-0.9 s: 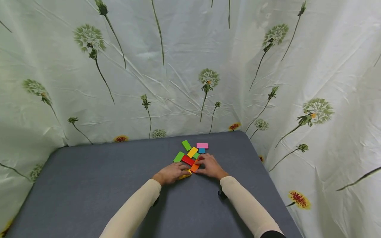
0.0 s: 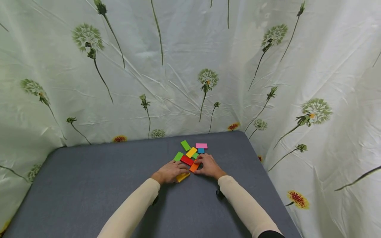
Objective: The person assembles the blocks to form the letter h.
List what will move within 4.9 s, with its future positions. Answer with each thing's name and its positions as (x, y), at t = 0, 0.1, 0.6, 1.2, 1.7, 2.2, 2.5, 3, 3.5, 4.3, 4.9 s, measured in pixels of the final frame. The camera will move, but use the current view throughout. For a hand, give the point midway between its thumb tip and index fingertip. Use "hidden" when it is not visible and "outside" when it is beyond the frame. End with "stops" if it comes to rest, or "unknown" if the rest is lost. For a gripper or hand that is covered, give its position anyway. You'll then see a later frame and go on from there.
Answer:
yellow rectangular block: (183, 177) (183, 178) (178, 178) (148, 182) (135, 196) (132, 203) stops
left hand: (182, 180) (182, 180) (178, 179) (148, 184) (136, 198) (132, 205) stops

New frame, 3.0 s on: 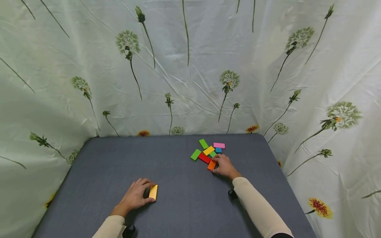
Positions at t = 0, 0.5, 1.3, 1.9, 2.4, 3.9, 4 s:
orange rectangular block: (212, 165) (212, 165) (212, 165) (212, 165) (207, 162) (155, 176) (155, 176)
right hand: (210, 166) (210, 166) (211, 166) (211, 166) (205, 163) (152, 177) (152, 177)

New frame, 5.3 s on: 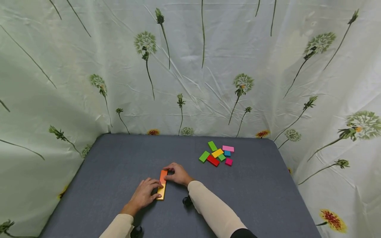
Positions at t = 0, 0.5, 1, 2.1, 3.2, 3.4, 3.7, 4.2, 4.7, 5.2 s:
green rectangular block: (204, 157) (204, 157) (204, 156) (199, 155) (166, 164) stops
right hand: (161, 175) (189, 160) (202, 157) (196, 156) (163, 165) (163, 165) (163, 164) (162, 164) (181, 159) (204, 161)

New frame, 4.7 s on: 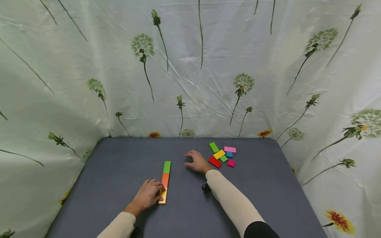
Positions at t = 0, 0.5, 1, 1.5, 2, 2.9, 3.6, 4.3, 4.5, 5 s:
red rectangular block: (215, 162) (213, 161) (213, 164) (212, 166) (212, 167) (193, 160) (170, 154) stops
right hand: (182, 162) (206, 163) (209, 166) (209, 167) (210, 168) (192, 161) (169, 155) (167, 156) stops

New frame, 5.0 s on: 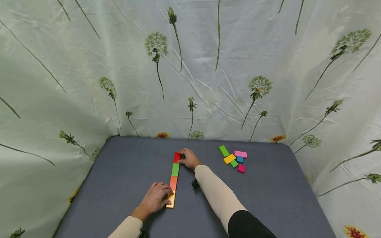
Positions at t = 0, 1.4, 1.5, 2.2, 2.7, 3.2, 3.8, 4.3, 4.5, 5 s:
yellow rectangular block: (229, 159) (229, 159) (229, 159) (230, 159) (230, 158) (229, 158) (229, 160) (221, 170) (218, 176) (212, 186)
right hand: (175, 158) (208, 155) (214, 156) (228, 160) (228, 160) (228, 159) (227, 161) (219, 171) (216, 177) (209, 188)

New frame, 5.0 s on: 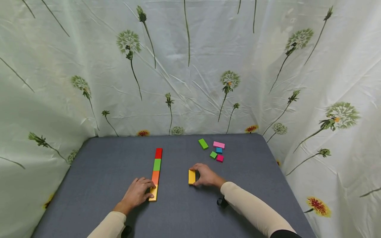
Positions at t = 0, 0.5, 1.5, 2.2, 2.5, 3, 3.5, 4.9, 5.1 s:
yellow rectangular block: (192, 177) (187, 186) (187, 190) stops
green rectangular block: (203, 143) (203, 143) (203, 143) (203, 143) (203, 144) (203, 146) (202, 147) (189, 166) (188, 169)
right hand: (189, 179) (184, 187) (185, 192) (196, 162) (200, 148) (202, 146) (201, 148) (187, 168) (186, 170)

